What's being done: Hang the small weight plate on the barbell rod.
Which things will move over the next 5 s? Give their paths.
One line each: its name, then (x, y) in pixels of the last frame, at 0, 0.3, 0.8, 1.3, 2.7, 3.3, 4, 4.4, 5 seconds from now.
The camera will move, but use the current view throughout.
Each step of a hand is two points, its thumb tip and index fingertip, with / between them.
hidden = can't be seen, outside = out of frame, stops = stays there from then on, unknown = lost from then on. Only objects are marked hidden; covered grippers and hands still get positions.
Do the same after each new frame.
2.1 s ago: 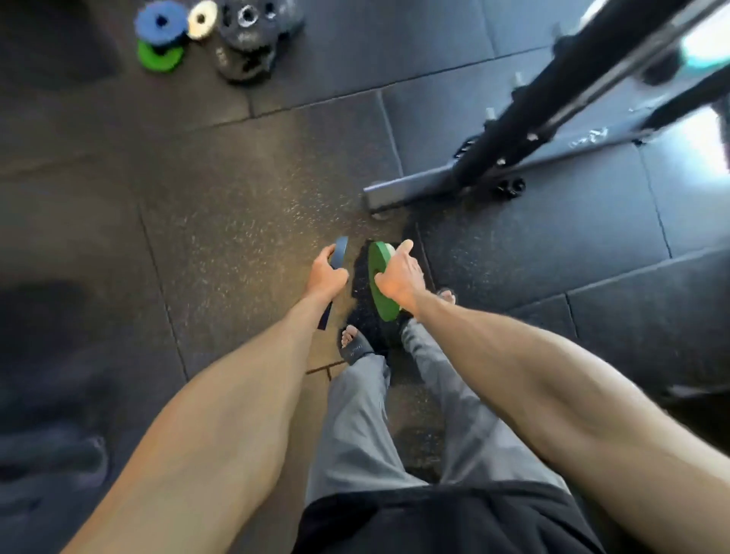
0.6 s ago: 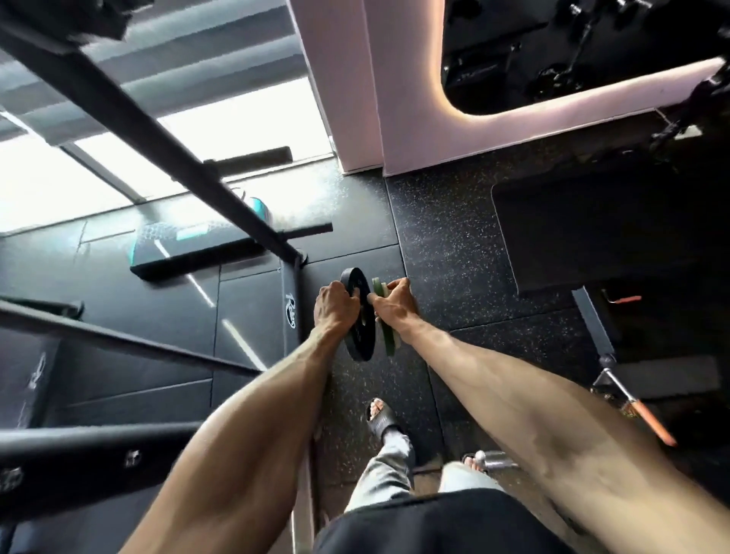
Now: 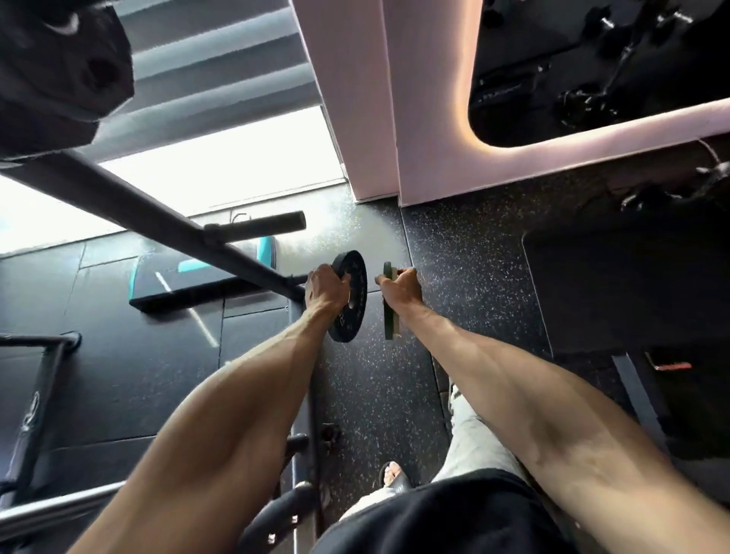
small blue weight plate: (350, 296) (335, 250) (309, 222) (269, 218) (226, 235) stops
small green weight plate: (388, 302) (370, 249) (335, 219) (310, 210) (313, 186) (306, 201) (249, 210) (246, 222) (246, 222)
small cream weight plate: hidden (381, 259) (343, 222) hidden hidden (328, 181) (314, 192) (303, 195) (275, 208)
left hand: (348, 270)/(340, 279) (331, 220)/(323, 234) (300, 191)/(291, 205) (263, 200)/(253, 208) (308, 169)/(310, 186) (295, 192)/(290, 196) (246, 217)/(236, 216) (280, 205)/(281, 211) (274, 226)/(272, 228)
right hand: (375, 274)/(390, 273) (355, 224)/(365, 229) (322, 196)/(325, 202) (296, 186)/(303, 196) (295, 172)/(312, 182) (311, 170)/(314, 177) (294, 192)/(302, 191) (288, 191)/(292, 191) (266, 198)/(281, 206)

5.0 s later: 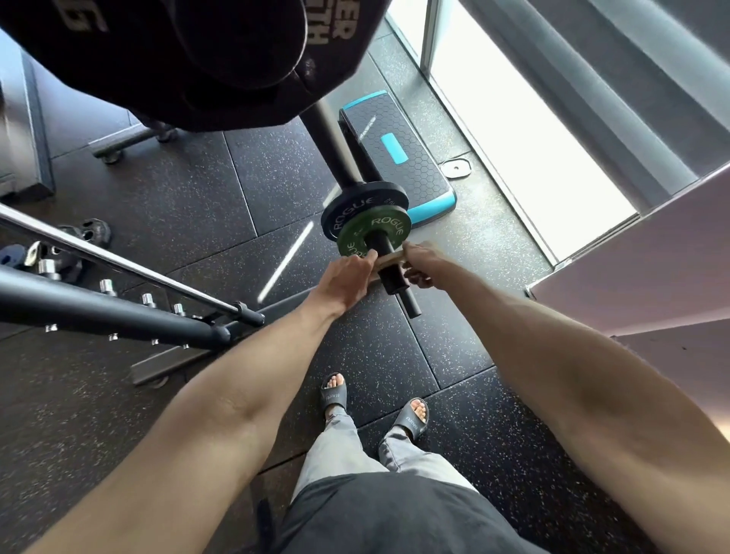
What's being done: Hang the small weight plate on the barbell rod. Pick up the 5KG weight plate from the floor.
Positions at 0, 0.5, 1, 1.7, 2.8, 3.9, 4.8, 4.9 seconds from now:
small cream weight plate: (387, 263) (382, 244) (382, 244) hidden hidden hidden hidden hidden
left hand: (368, 267)/(369, 264) (314, 290)/(317, 280) (122, 491)/(122, 499) outside outside outside (12, 253)/(16, 253) (25, 254)/(26, 252)
right hand: (404, 242)/(401, 262) (337, 273)/(343, 286) (129, 441)/(143, 427) outside outside outside (34, 246)/(46, 243) (52, 248)/(64, 242)

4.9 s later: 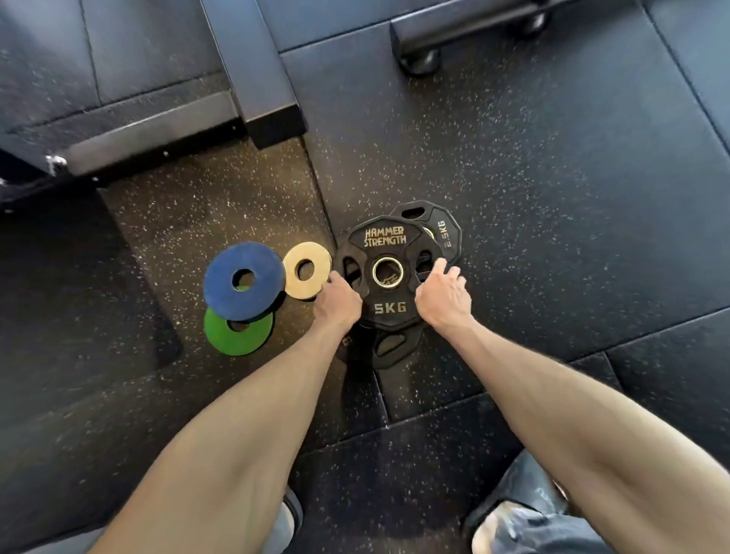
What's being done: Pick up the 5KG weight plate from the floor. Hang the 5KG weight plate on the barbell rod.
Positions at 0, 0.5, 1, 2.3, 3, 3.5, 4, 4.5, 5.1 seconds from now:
left hand: (350, 292)/(335, 283) (342, 275)/(325, 259) (308, 287)/(275, 258) unknown
right hand: (426, 286)/(441, 269) (435, 266)/(449, 250) (460, 260)/(471, 237) unknown

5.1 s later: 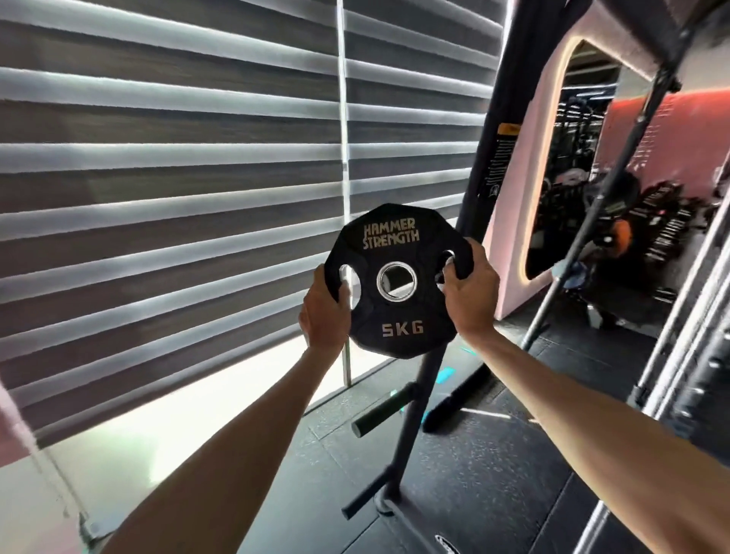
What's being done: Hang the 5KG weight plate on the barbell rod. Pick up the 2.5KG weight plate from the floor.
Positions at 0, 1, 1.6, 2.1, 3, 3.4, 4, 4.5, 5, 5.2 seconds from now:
black 5KG weight plate: (397, 281) (381, 278) (383, 275) (410, 263) (417, 262) (417, 262) hidden hidden hidden hidden
left hand: (341, 279)/(329, 267) (345, 278)/(337, 267) (360, 268)/(351, 259) (390, 272)/(378, 256) (400, 224)/(403, 226) (624, 412)/(625, 420) outside outside outside outside
right hand: (450, 259)/(458, 239) (427, 265)/(439, 247) (422, 269)/(446, 254) (448, 248)/(457, 235) (481, 254)/(484, 268) outside unknown

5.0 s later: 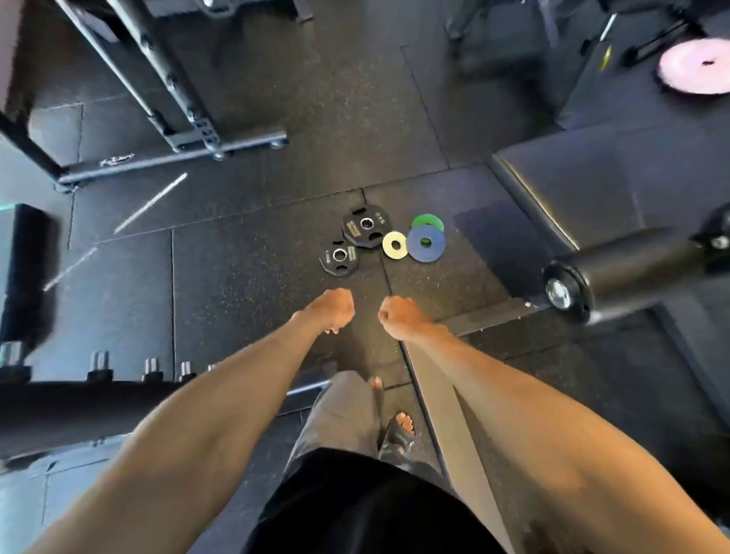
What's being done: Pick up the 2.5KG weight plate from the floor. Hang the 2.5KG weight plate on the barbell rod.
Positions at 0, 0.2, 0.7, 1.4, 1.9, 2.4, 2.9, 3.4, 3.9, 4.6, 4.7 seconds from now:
black 5KG weight plate: (367, 225) (367, 225) (367, 225) (367, 225) (367, 225) (366, 222) (361, 160) (370, 75) (360, 103) (320, 233) (301, 276)
left hand: (341, 304)/(344, 314) (345, 252)/(348, 259) (348, 179)/(351, 187) (355, 197)/(356, 199) (357, 214)/(356, 204) (349, 210)/(351, 202) (338, 156)/(327, 147) (338, 67)/(328, 75) (319, 110)/(305, 102) (279, 269)/(250, 270) (265, 311)/(236, 316)
right hand: (382, 306)/(391, 315) (381, 257)/(387, 263) (377, 178)/(381, 183) (375, 218)/(377, 223) (374, 233)/(381, 235) (375, 231)/(381, 231) (384, 161)/(390, 159) (404, 69)/(417, 66) (398, 87)/(409, 84) (353, 204)/(362, 190) (334, 236)/(341, 223)

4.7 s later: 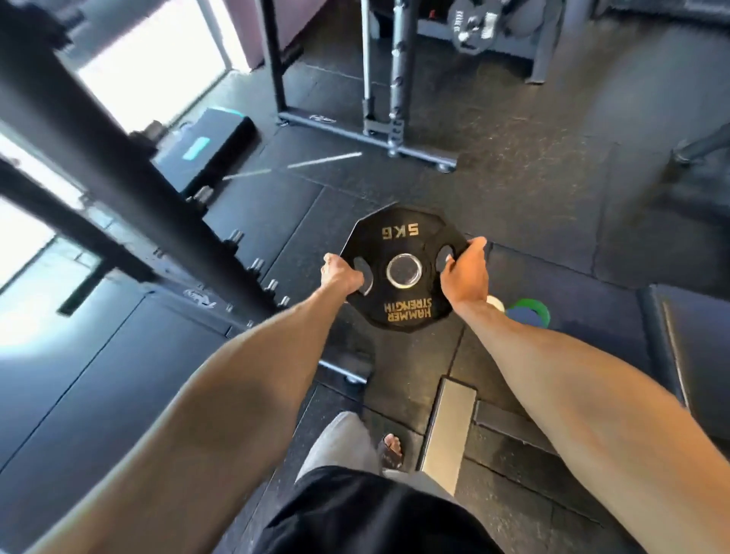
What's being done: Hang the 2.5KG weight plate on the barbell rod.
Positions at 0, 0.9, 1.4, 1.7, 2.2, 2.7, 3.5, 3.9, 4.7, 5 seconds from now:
black 5KG weight plate: (404, 270) outside outside outside outside outside outside outside outside outside
left hand: (360, 277)/(337, 267) outside outside outside outside outside outside outside outside outside
right hand: (452, 254)/(465, 248) outside outside outside outside outside outside outside outside outside

